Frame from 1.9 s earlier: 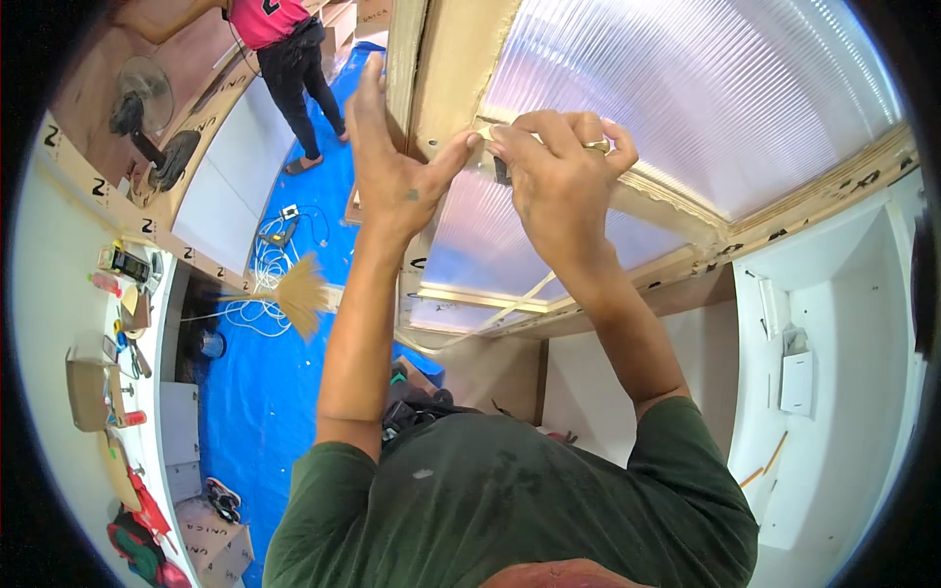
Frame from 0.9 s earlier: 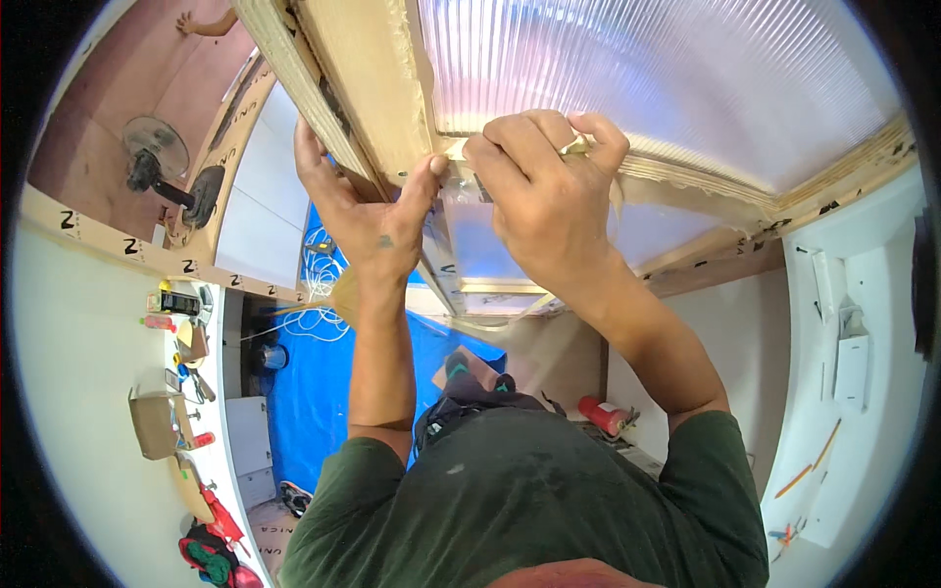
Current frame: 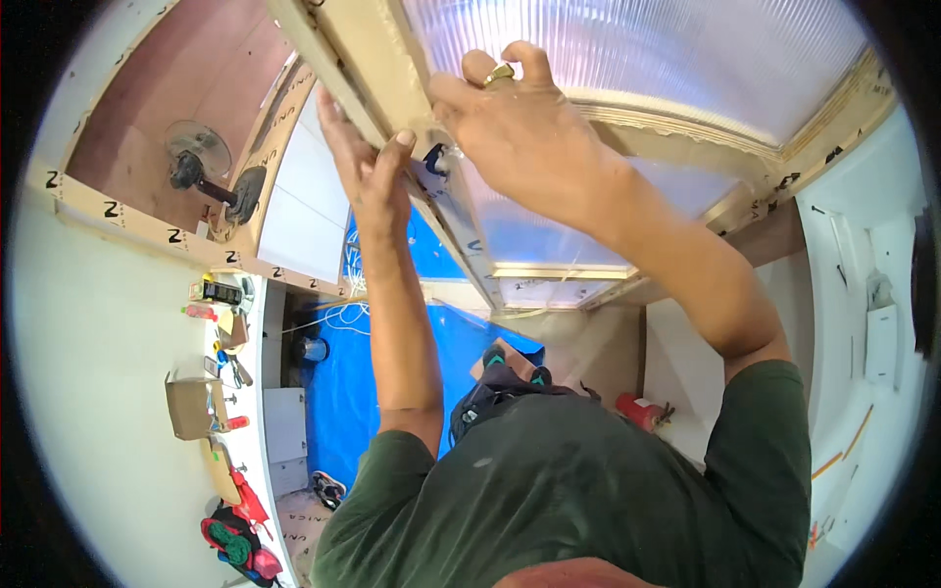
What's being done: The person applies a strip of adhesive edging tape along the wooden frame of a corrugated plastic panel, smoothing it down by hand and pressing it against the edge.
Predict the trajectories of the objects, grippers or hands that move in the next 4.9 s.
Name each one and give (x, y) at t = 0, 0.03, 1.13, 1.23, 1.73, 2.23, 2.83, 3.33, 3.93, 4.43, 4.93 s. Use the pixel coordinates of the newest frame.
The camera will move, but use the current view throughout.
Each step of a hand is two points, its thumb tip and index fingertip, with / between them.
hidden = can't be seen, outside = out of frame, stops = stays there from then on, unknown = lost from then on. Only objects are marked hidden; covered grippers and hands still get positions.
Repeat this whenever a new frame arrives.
long cream edging tape strip: (579, 253) (587, 247) (541, 106) (545, 110) (532, 108) (532, 110) (525, 120) (526, 121) (517, 123) (523, 131) (517, 113)
left hand: (427, 133)/(333, 82) (423, 134)/(332, 80) (457, 115)/(336, 83) (460, 115)/(339, 81) (463, 118)/(334, 85) (465, 135)/(412, 105) (452, 148)/(481, 118) (481, 166)/(498, 133) (423, 167)/(463, 144) (410, 162)/(443, 153) (393, 164)/(407, 127)
right hand: (475, 136)/(457, 126) (477, 133)/(458, 122) (612, 122)/(575, 104) (610, 120)/(573, 108) (578, 125)/(559, 108) (580, 132)/(560, 109) (568, 141)/(560, 115) (567, 145)/(563, 125) (565, 147)/(561, 122) (585, 163)/(566, 122) (570, 133)/(559, 113)

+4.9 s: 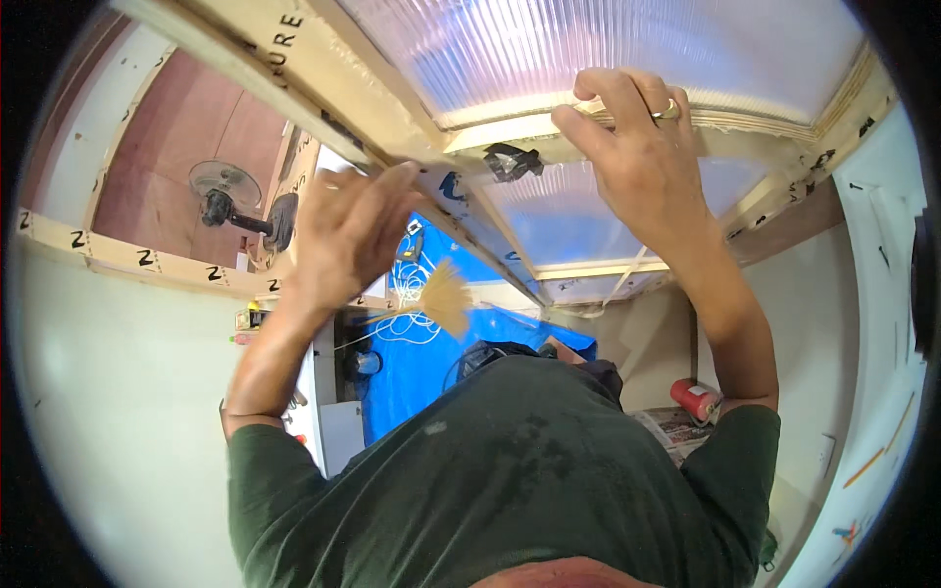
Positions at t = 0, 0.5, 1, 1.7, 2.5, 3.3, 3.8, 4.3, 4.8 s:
long cream edging tape strip: (526, 126) (540, 110) (540, 122) (527, 128) (502, 121) (582, 168) (593, 182) (580, 195) (506, 116)
left hand: (407, 199)/(413, 161) (503, 184)/(487, 130) (492, 155)/(488, 134) (483, 161)/(487, 135) (375, 138)/(371, 107) (369, 146)/(374, 92) (379, 148)/(375, 97) (383, 144)/(360, 101) (390, 143)/(381, 95)
right hand: (587, 140)/(572, 120) (598, 119)/(570, 105) (564, 126)/(573, 118) (574, 139)/(550, 126) (540, 139)/(508, 124) (506, 127)/(483, 117) (513, 129)/(476, 125) (502, 130)/(473, 127) (546, 139)/(499, 121)

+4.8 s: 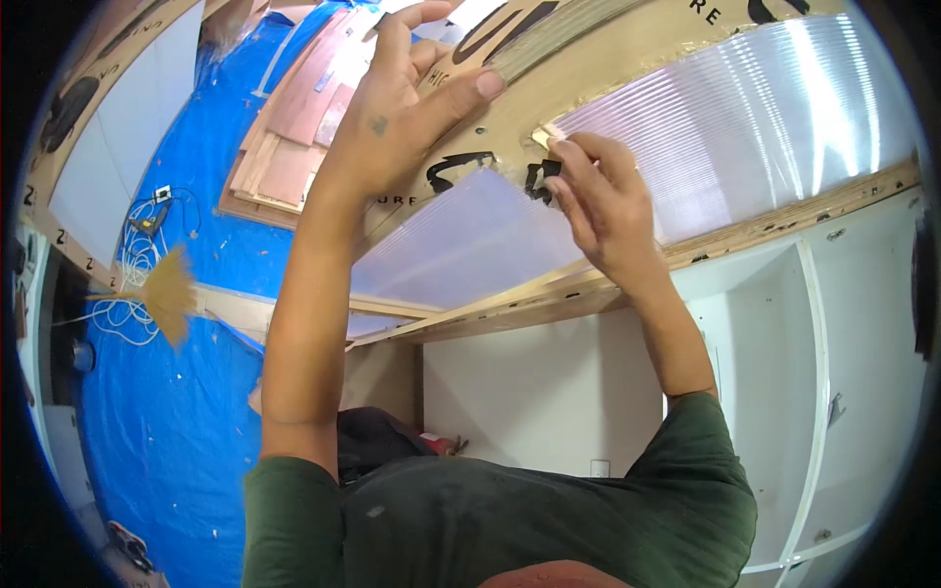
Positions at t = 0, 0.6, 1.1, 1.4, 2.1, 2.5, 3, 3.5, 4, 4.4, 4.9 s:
long cream edging tape strip: (545, 140) (664, 224) (578, 176) (592, 173) (567, 164) (572, 141) (592, 123) (543, 136) (530, 128) stops
left hand: (490, 75)/(447, 17) (484, 84)/(432, 19) (420, 65)/(372, 12) (497, 193)/(523, 162) (521, 158)/(537, 146) (528, 151)/(539, 142) (540, 144)/(546, 134) (508, 151)/(518, 128) (503, 139)/(435, 27) (510, 134)/(447, 35) (506, 138)/(450, 38)
right hand: (554, 177)/(552, 142) (551, 184)/(538, 147) (604, 207)/(614, 187) (626, 173)/(633, 156) (598, 185)/(600, 167) (606, 147)/(617, 135) (624, 135)/(638, 121) (572, 153)/(575, 137) (560, 140)/(561, 118) (545, 162)/(538, 140) (547, 146)/(553, 125)

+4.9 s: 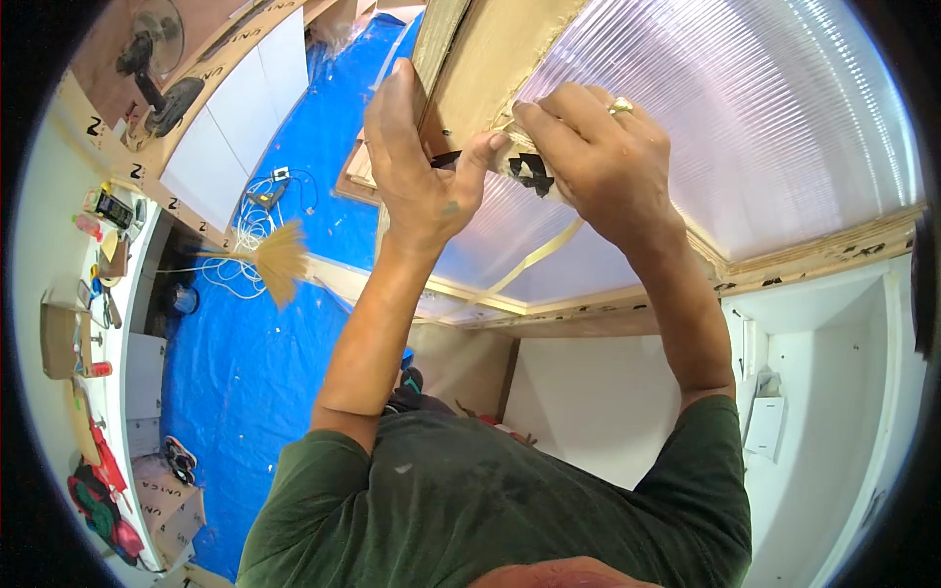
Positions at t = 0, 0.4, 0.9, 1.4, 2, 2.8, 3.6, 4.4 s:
left hand: (504, 136)/(401, 64) (503, 135)/(402, 63) (496, 136)/(406, 62) (493, 134)/(398, 63) (483, 140)/(401, 49) (491, 131)/(395, 54) (491, 134)/(383, 56) (472, 116)/(440, 62)
right hand: (531, 141)/(533, 120) (534, 141)/(532, 123) (537, 144)/(538, 128) (524, 143)/(541, 136) (528, 144)/(527, 131) (545, 160)/(526, 132) (531, 154)/(519, 146) (522, 147)/(510, 136)

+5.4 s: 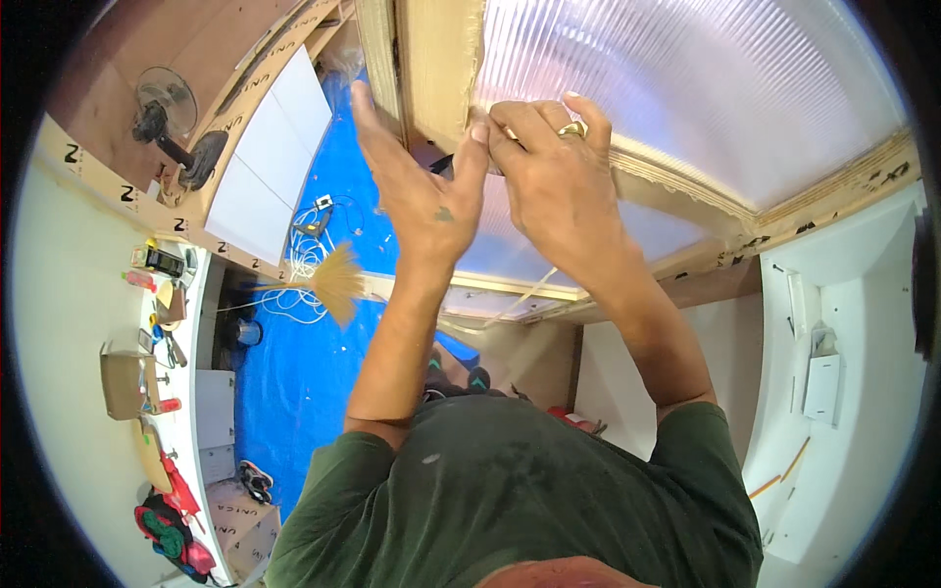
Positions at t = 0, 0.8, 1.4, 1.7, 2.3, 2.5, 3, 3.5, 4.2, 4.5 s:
long cream edging tape strip: (491, 141) (526, 139) (515, 139) (511, 137) (501, 132) (498, 136) (509, 142) (535, 134) (567, 144) (571, 150)
left hand: (486, 128)/(360, 86) (473, 121)/(361, 79) (490, 133)/(360, 95) (491, 133)/(355, 95) (470, 120)/(349, 86) (463, 205)/(459, 133) (413, 203)/(473, 133) (486, 166)/(509, 124) (509, 169)/(531, 134) (522, 178)/(552, 144)
right hand: (509, 160)/(486, 132) (564, 168)/(561, 152) (541, 166)/(542, 146) (541, 165)/(532, 146) (536, 157)/(530, 147) (533, 161)/(527, 147) (529, 173)/(532, 147) (536, 163)/(532, 137) (608, 187)/(596, 167) (604, 186)/(592, 157)

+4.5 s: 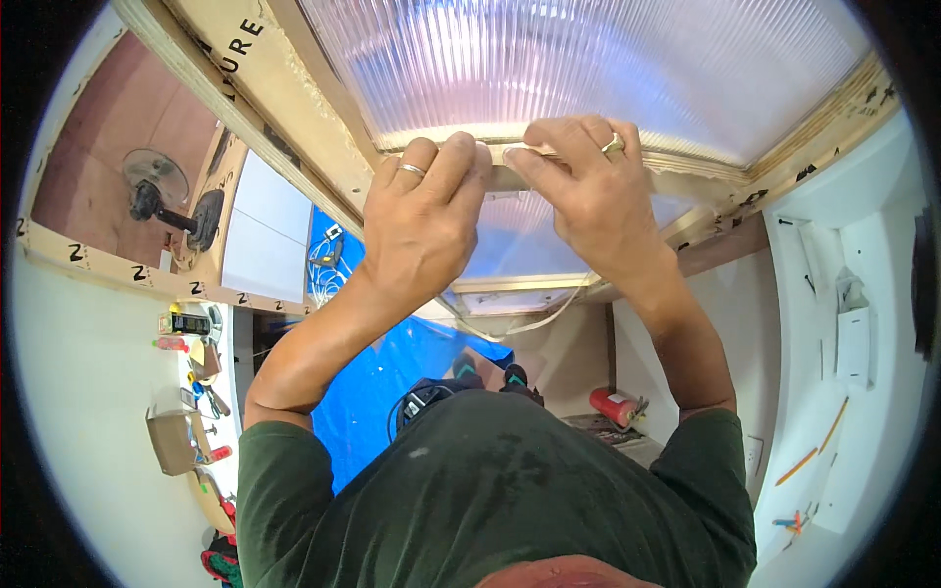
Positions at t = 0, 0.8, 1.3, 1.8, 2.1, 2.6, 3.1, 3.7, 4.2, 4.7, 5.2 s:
long cream edging tape strip: (497, 153) (574, 151) (586, 152) (589, 150) (575, 150) (558, 145) (552, 143) (566, 138) (549, 137) (560, 145) (564, 133)
left hand: (457, 196)/(475, 153) (511, 174)/(532, 149) (521, 183)/(539, 147) (540, 174)/(568, 145) (539, 192)/(560, 161) (506, 187)/(492, 162) (487, 184)/(469, 173) (540, 167)/(561, 151) (528, 174)/(547, 166) (545, 167)/(560, 157) (545, 163)/(570, 148)
right hand: (543, 182)/(520, 155) (643, 176)/(606, 152) (642, 172)/(619, 154) (609, 172)/(607, 156) (591, 164)/(592, 156) (588, 152)/(586, 147) (585, 147)/(583, 143) (583, 139)/(578, 140) (582, 137)/(581, 137) (584, 136)/(580, 136) (582, 131)/(580, 129)

